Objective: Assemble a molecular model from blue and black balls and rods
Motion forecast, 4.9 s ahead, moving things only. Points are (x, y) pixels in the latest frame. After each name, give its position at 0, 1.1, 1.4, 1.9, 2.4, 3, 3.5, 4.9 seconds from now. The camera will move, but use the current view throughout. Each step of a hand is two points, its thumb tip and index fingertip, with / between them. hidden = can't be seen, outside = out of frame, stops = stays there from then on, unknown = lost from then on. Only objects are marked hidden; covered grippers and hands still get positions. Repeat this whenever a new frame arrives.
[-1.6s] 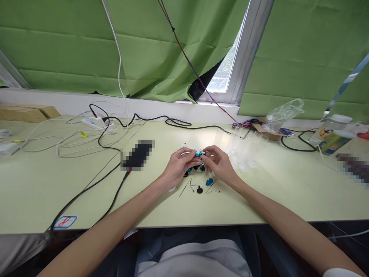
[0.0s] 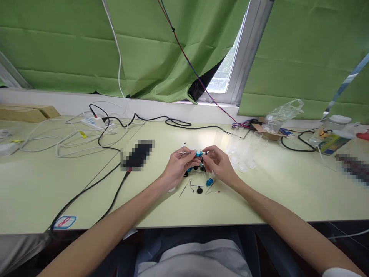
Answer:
right hand: (204, 156)/(203, 153) (204, 155)/(204, 157) (204, 155)/(204, 158) (204, 155)/(204, 156) (204, 154)/(205, 160) (203, 155)/(204, 158) (203, 156)/(204, 156) (205, 152)/(206, 161)

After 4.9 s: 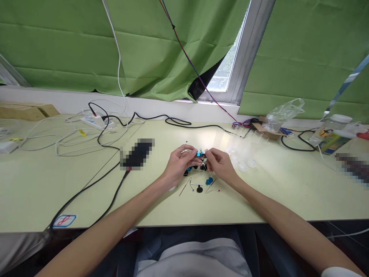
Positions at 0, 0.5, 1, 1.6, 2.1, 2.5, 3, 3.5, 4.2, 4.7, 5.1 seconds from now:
right hand: (205, 151)/(206, 160) (204, 153)/(205, 160) (203, 155)/(205, 157) (203, 155)/(204, 159) (202, 156)/(204, 155) (204, 153)/(204, 159) (204, 154)/(204, 158) (203, 157)/(204, 152) stops

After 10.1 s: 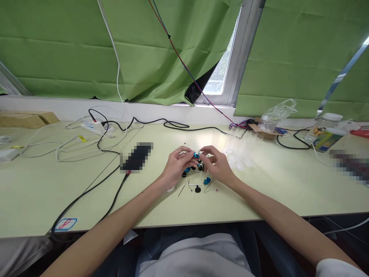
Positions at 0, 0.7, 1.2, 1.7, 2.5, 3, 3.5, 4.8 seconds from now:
right hand: (201, 156)/(200, 153) (201, 154)/(201, 161) (199, 156)/(200, 161) (198, 159)/(200, 158) (198, 159)/(200, 159) (198, 160)/(200, 156) (198, 158)/(199, 158) (199, 157)/(202, 164)

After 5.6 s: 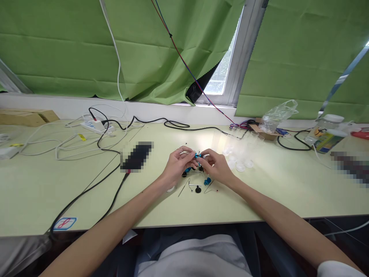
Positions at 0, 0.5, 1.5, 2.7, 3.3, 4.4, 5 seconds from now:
left hand: (197, 153)/(193, 154) (197, 153)/(194, 155) (197, 153)/(193, 154) (197, 152)/(193, 154) (195, 149)/(195, 156) (197, 151)/(197, 156) (203, 159)/(200, 157)

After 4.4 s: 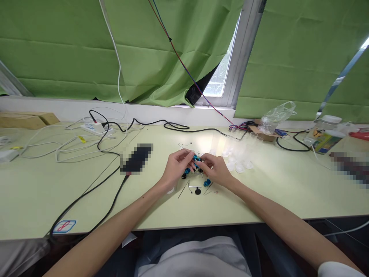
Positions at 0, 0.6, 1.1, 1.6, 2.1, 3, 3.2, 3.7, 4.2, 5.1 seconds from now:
blue model piece with thin wire: (196, 158) (196, 158) (193, 156) (187, 152) stops
small silver hex key: (193, 187) (193, 187) (193, 187) (193, 187) (193, 187) (191, 183) (191, 182) (193, 173) (199, 159) hidden
left hand: (197, 152)/(196, 157) (202, 161)/(200, 159) (199, 157)/(197, 158) (194, 151)/(190, 154) stops
right hand: (197, 162)/(199, 165) (198, 163)/(198, 165) (196, 165)/(197, 164) (198, 161)/(200, 165) (192, 185)/(194, 185) (193, 182)/(193, 184) (193, 180)/(193, 183) (195, 173)/(194, 177) (201, 159)/(201, 163) (223, 123)/(221, 122)

